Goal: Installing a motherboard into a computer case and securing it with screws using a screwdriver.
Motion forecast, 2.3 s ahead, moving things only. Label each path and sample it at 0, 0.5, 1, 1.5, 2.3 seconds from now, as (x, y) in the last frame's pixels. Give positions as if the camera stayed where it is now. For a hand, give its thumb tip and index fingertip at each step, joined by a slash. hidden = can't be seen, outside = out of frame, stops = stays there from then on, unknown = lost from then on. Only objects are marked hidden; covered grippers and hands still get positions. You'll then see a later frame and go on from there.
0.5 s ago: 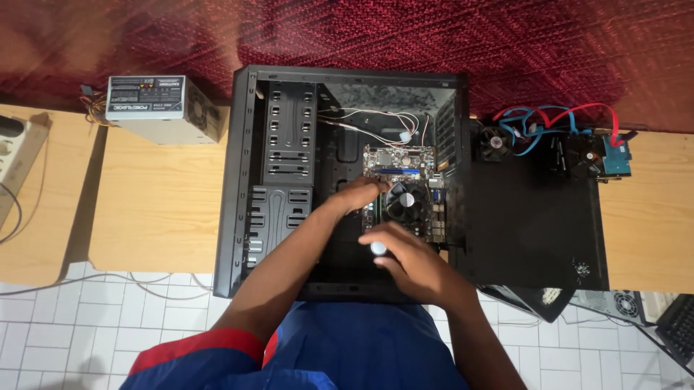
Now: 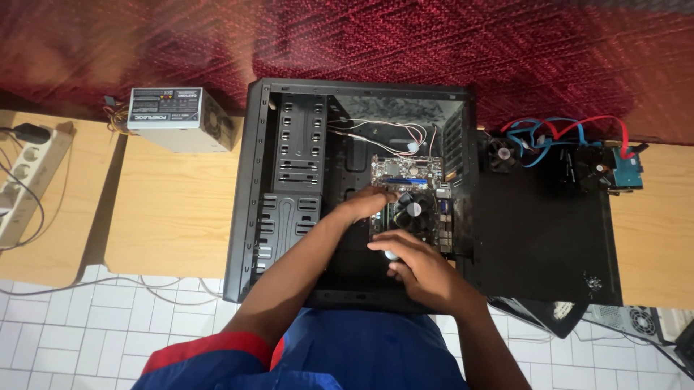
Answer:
right hand: (391, 259)/(370, 247) (380, 273)/(373, 246) (377, 271)/(380, 242) (386, 256)/(374, 236) (393, 258)/(376, 238)

